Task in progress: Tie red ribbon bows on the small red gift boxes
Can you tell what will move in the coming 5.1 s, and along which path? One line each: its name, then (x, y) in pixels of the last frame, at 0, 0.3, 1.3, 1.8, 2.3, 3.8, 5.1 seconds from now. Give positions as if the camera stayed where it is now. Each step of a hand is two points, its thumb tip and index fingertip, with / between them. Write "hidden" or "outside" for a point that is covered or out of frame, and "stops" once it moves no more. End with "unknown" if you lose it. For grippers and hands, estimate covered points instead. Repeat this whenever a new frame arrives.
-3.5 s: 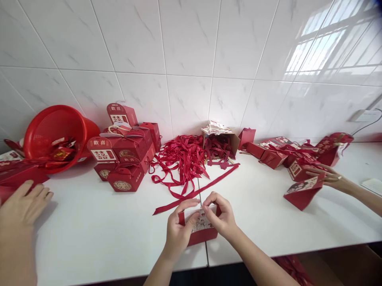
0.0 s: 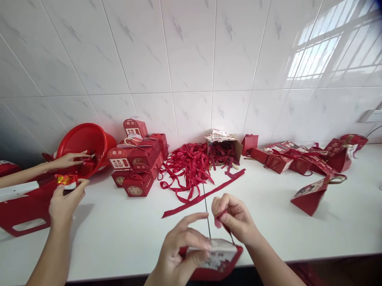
red triangular gift box with printed card: (216, 261) (194, 236) (204, 236) (207, 225) (206, 224) (209, 249) (206, 244)
short dark red handle strap: (227, 224) (225, 221) (206, 231) (219, 241) (198, 215) (199, 263) (192, 250)
left hand: (205, 245)/(202, 247) (188, 205)/(184, 202) (223, 268)/(202, 229) (185, 223)/(174, 215) (208, 221)/(187, 213) (207, 246)/(198, 236) (199, 242)/(204, 240)
right hand: (225, 212)/(224, 211) (227, 215)/(224, 217) (208, 232)/(218, 226) (212, 213)/(222, 213) (209, 208)/(219, 209) (210, 261)/(215, 251) (209, 248)/(213, 241)

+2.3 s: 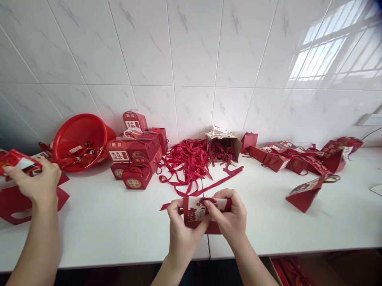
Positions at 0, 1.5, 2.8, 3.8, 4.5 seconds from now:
red triangular gift box with printed card: (205, 215) (207, 236) (201, 234) (198, 232) (200, 229)
short dark red handle strap: (197, 207) (197, 251) (191, 239) (194, 231) (192, 218)
left hand: (206, 213)/(186, 205) (206, 235)/(197, 226) (197, 232)/(202, 230) (196, 229)/(199, 226) (195, 220)/(192, 208)
right hand: (208, 201)/(218, 202) (208, 249)/(213, 240) (207, 238)/(211, 231) (204, 225)/(209, 223) (201, 223)/(198, 218)

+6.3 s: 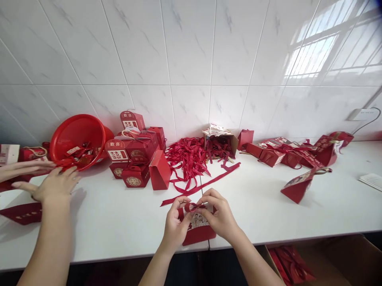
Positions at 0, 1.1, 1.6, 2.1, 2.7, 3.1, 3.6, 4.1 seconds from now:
red triangular gift box with printed card: (199, 225) (277, 140) (272, 141) stops
long red ribbon: (201, 187) (201, 187) (202, 183) (196, 207) (194, 199) (186, 187) stops
white printed wedding card: hidden hidden hidden hidden hidden hidden (214, 128) (216, 118)
right hand: (199, 208)/(195, 206) (281, 138)/(279, 140) (215, 179)/(212, 176) (194, 205)/(192, 199) (195, 198)/(194, 199) (220, 136)/(223, 135) (215, 130)/(220, 128) (219, 119)/(221, 119)

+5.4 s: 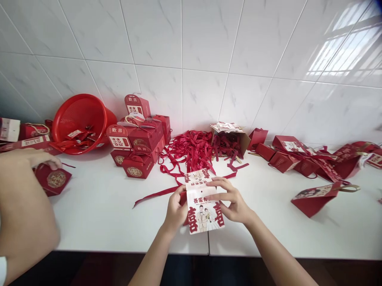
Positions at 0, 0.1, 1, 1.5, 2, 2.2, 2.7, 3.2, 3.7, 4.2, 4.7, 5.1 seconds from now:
red triangular gift box: (188, 208) (194, 207) (198, 209) (198, 210) (198, 210) (198, 209) (199, 209) (199, 208) (199, 210) (215, 232) (220, 244) (205, 234)
white printed wedding card: (203, 203) (202, 207) (199, 202) (199, 204) (199, 203) (199, 202) (199, 203) (199, 202) (200, 204) (216, 231) (219, 242) (206, 230)
short dark red handle strap: hidden hidden hidden hidden hidden (217, 153) (223, 158) (218, 183) (219, 190) (228, 214) (219, 225) (228, 197)
left hand: (195, 198)/(195, 189) (192, 197)/(194, 193) (197, 195)/(193, 183) (198, 197)/(197, 198) (198, 196)/(197, 198) (199, 195)/(198, 198) (198, 197)/(198, 198) (198, 197)/(197, 198) (199, 198)/(198, 199) (211, 243)/(216, 242) (217, 255)/(220, 253) (205, 222)/(205, 221)
right hand: (219, 200)/(206, 200) (218, 201)/(206, 199) (204, 193)/(204, 193) (223, 170)/(211, 176) (219, 155)/(220, 153) (215, 153)/(216, 152) (221, 158)/(222, 156) (224, 185)/(221, 185) (214, 185)/(215, 186) (236, 210)/(229, 218) (227, 218)/(219, 230) (235, 197)/(231, 199)

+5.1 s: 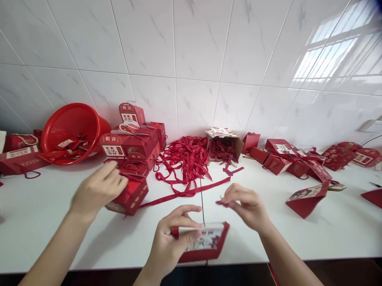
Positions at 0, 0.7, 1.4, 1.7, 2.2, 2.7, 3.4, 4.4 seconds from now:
red triangular gift box: (202, 243) (194, 229) (194, 230) (195, 227) (197, 225) (195, 226) (199, 227) (202, 231)
white printed wedding card: (202, 239) (194, 222) (193, 222) (194, 218) (196, 216) (196, 220) (201, 222) (205, 226)
short dark red handle strap: (223, 203) (200, 219) (195, 214) (193, 212) (193, 213) (183, 217) (191, 210) (200, 243)
left hand: (201, 230)/(201, 229) (194, 214)/(196, 209) (192, 217)/(195, 210) (199, 219)/(185, 205) (195, 210)/(177, 198) (177, 222)/(172, 226) (177, 213)/(185, 207) (193, 236)/(199, 235)
right hand: (230, 203)/(226, 205) (198, 216)/(196, 216) (200, 212)/(199, 203) (197, 210)/(204, 207) (197, 210)/(204, 208) (196, 210)/(203, 207) (198, 239)/(208, 233) (200, 239)/(210, 236)

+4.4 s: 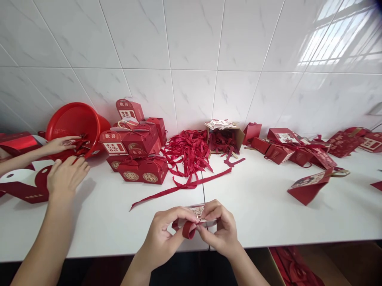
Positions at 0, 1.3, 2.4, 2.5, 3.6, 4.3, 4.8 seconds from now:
long red ribbon: (182, 187) (182, 187) (178, 187) (177, 189) (197, 205) (205, 209) (213, 212)
red triangular gift box: (196, 218) (191, 218) (225, 200) (251, 188) (266, 153) stops
white printed wedding card: (197, 214) (190, 215) (228, 193) (254, 181) (271, 150) stops
short dark red handle strap: (189, 230) (182, 232) (226, 182) (254, 170) (278, 138) stops
red hexagonal box with gold emblem: (153, 172) (153, 172) (153, 172) (153, 172) (153, 172) (162, 179) (193, 224)
left hand: (192, 224)/(197, 223) (187, 225)/(187, 209) (187, 192)/(187, 190) (184, 195)/(185, 196) (171, 213)/(170, 207) (165, 184)/(158, 173) (190, 224)/(198, 194)
right hand: (199, 226)/(208, 223) (200, 230)/(192, 221) (233, 205)/(234, 191) (253, 191)/(259, 183) (231, 186)/(227, 186) unknown

